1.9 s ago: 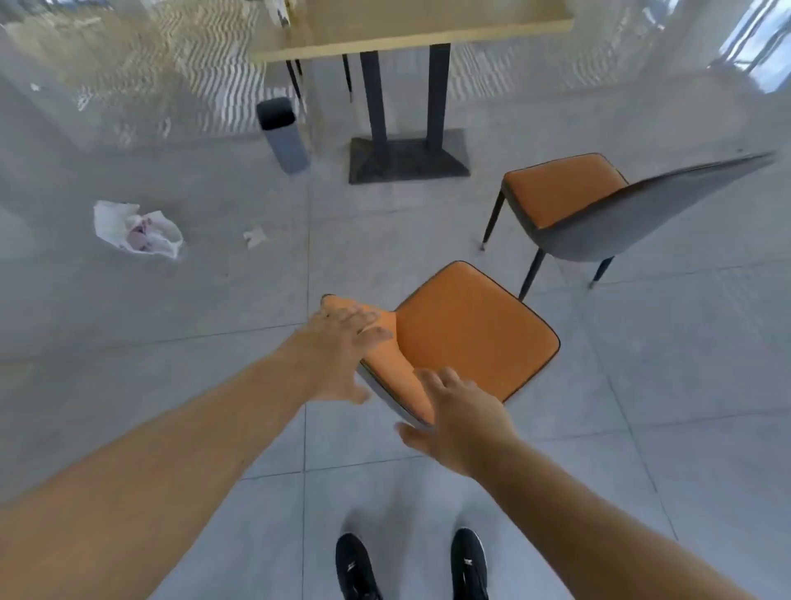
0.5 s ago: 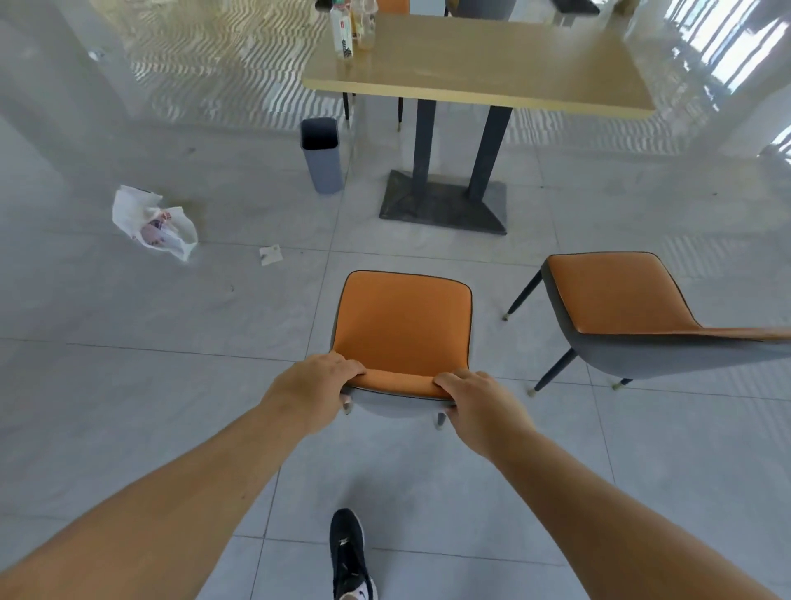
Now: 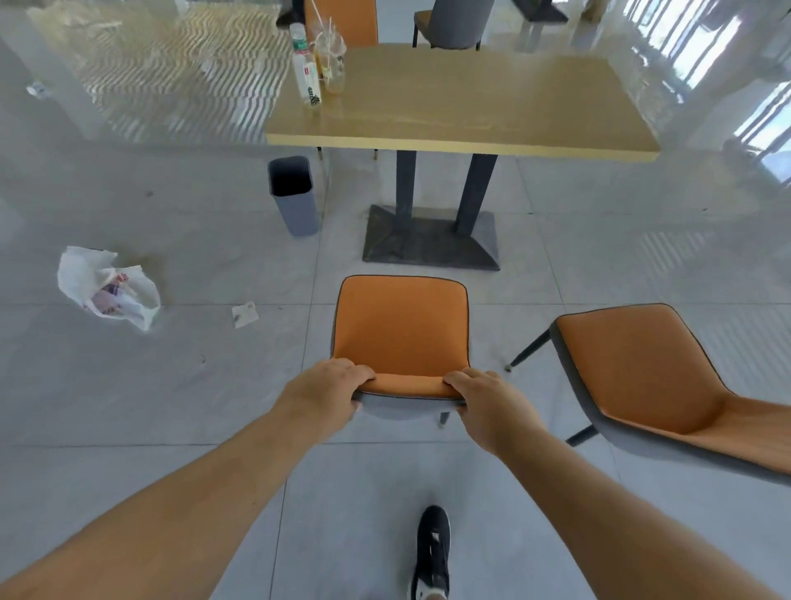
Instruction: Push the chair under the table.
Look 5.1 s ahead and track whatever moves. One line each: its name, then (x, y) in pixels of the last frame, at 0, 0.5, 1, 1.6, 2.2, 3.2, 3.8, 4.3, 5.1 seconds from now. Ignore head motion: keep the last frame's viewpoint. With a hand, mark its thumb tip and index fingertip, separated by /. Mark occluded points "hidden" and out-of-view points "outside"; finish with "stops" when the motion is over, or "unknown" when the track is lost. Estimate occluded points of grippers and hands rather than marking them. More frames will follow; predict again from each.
orange chair with grey back: (402, 343) (403, 242) (435, 232) stops
orange chair with grey back: (661, 390) (661, 390) (661, 390) (661, 390) (661, 390) (706, 394) (688, 398) (656, 360) (580, 235)
left hand: (358, 397)/(373, 373) (375, 241)/(383, 227) (424, 176)/(413, 165) outside outside outside outside outside/(761, 396) (618, 241)/(598, 228)
right hand: (460, 398)/(445, 385) (449, 241)/(441, 236) (462, 199)/(473, 178) outside outside outside outside outside (655, 253)/(637, 236)

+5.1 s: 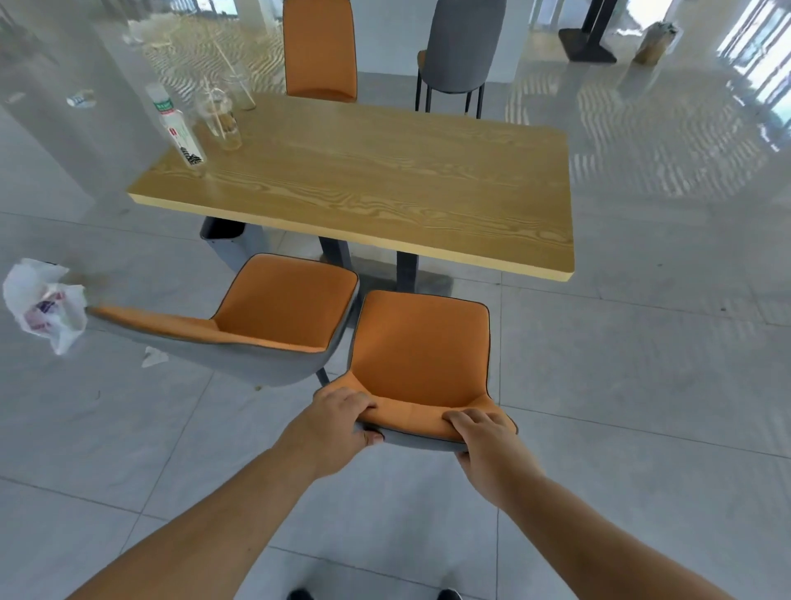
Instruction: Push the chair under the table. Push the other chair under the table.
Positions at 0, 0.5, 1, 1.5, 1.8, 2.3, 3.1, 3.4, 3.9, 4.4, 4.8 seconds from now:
orange chair with grey back: (260, 328) (218, 286) (222, 289) (243, 273) stops
orange chair with grey back: (420, 374) (402, 342) (394, 341) (427, 279) stops
left hand: (382, 430)/(376, 398) (223, 348)/(231, 324) (215, 352)/(219, 339) (408, 157)/(409, 107) outside outside outside outside outside outside outside
right hand: (455, 446)/(444, 413) (353, 388)/(353, 371) (323, 379)/(325, 371) (463, 168)/(506, 135) outside outside outside outside outside outside outside

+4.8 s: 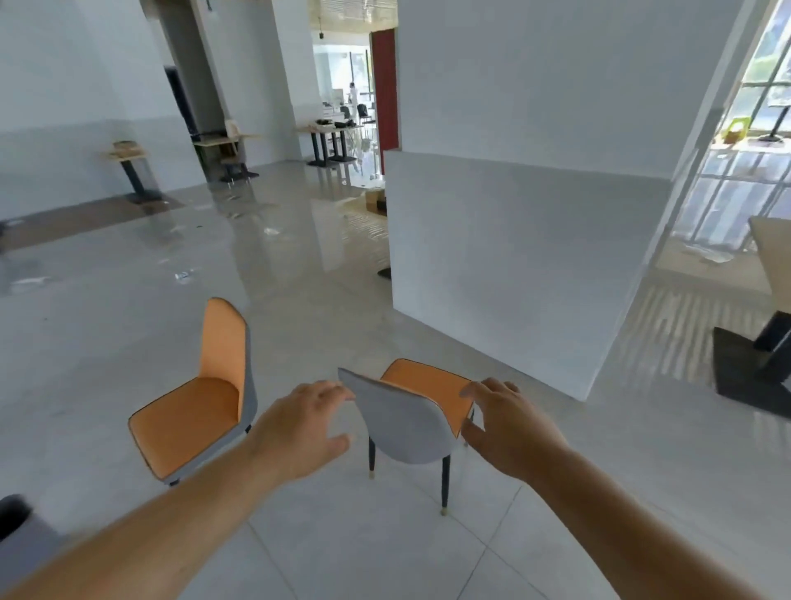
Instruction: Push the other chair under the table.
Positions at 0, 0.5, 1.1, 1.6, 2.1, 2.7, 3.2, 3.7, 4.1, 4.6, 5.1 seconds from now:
orange chair with grey back: (410, 414) (410, 414) (406, 411) (361, 462) outside outside outside stops
orange chair with grey back: (204, 402) (204, 402) (204, 402) (204, 402) (204, 402) (204, 402) (204, 402) (204, 402) (204, 402) (203, 386) (158, 447)
left hand: (350, 432)/(348, 389) (364, 387)/(365, 364) (355, 396)/(356, 387) (378, 465)/(365, 469) (311, 580)/(299, 599) outside (237, 534)/(195, 569) (213, 314)/(183, 325) (228, 298)/(211, 311) (234, 325)/(225, 331) (196, 383)/(184, 388)
right hand: (460, 418)/(458, 392) (410, 388)/(410, 374) (402, 406)/(399, 395) (410, 418)/(395, 420) (285, 483)/(272, 503) (144, 558)/(123, 583) (149, 441)/(119, 447) (198, 307)/(176, 310) (217, 299)/(198, 308) (219, 313)/(211, 322) (182, 362)/(170, 375)

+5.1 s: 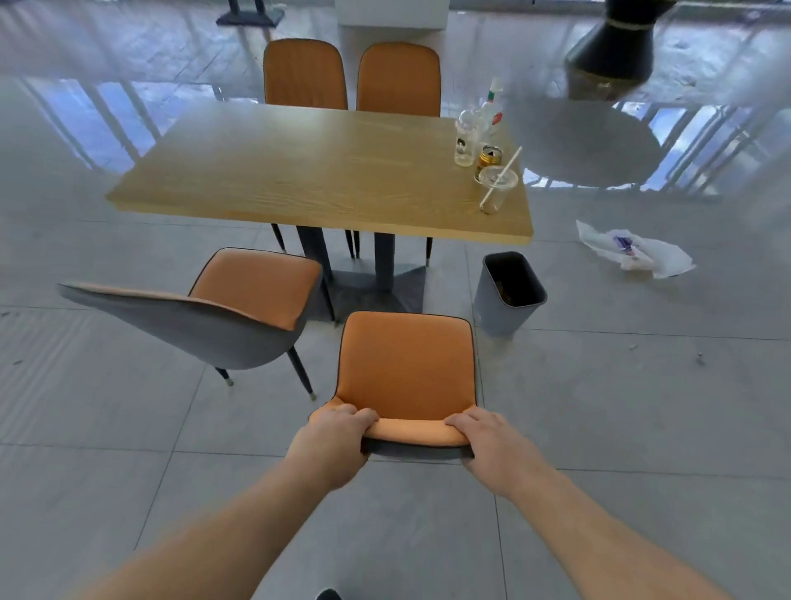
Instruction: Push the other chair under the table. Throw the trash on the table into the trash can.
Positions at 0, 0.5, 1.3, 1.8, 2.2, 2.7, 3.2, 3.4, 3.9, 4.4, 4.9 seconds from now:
orange chair with grey back: (235, 315) (235, 315) (226, 301) (308, 276) stops
orange chair with grey back: (408, 384) (393, 313) (374, 314) stops
left hand: (370, 442)/(380, 422) (357, 332)/(363, 306) (197, 315)/(195, 317) (266, 233)/(266, 205) outside outside outside outside outside (546, 146)/(496, 158) (514, 194)/(483, 220)
right hand: (464, 451)/(443, 419) (434, 333)/(419, 312) (310, 326)/(306, 329) (293, 240)/(325, 227) (739, 4)/outside outside outside outside (601, 22)/(588, 17) (522, 142)/(497, 118) (499, 168)/(482, 155)

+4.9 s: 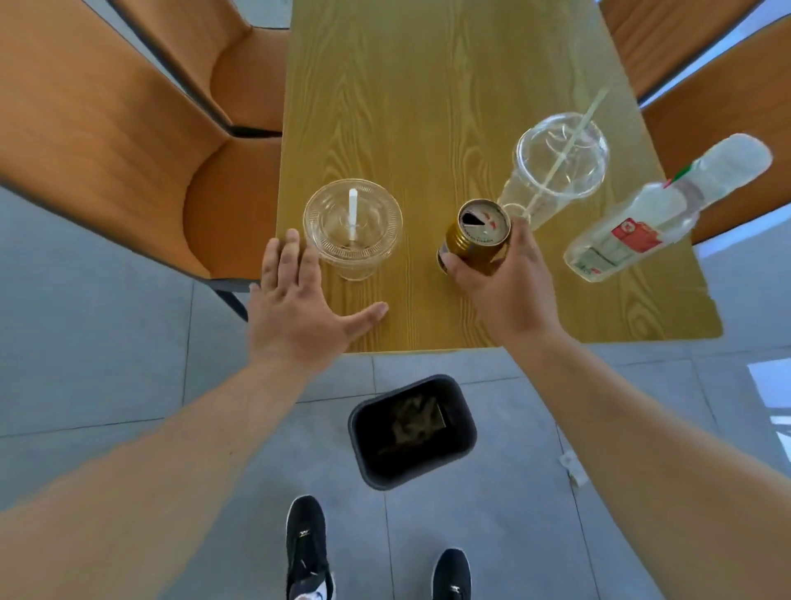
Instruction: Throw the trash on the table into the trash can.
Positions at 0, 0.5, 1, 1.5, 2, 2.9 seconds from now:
gold drink can: (476, 235) (470, 402) hidden hidden hidden hidden
clear cup with white straw: (352, 228) (352, 228) (352, 228) (465, 417) (433, 419) hidden
left hand: (383, 299)/(298, 237) (392, 297)/(304, 238) (390, 298)/(305, 233) (388, 294)/(310, 235) (421, 274)/(361, 216) (419, 274)/(362, 219)
right hand: (447, 252)/(497, 221) (450, 430)/(478, 375) (328, 266)/(362, 176) (457, 461)/(481, 388) (518, 229)/(596, 192) (467, 451)/(505, 396)

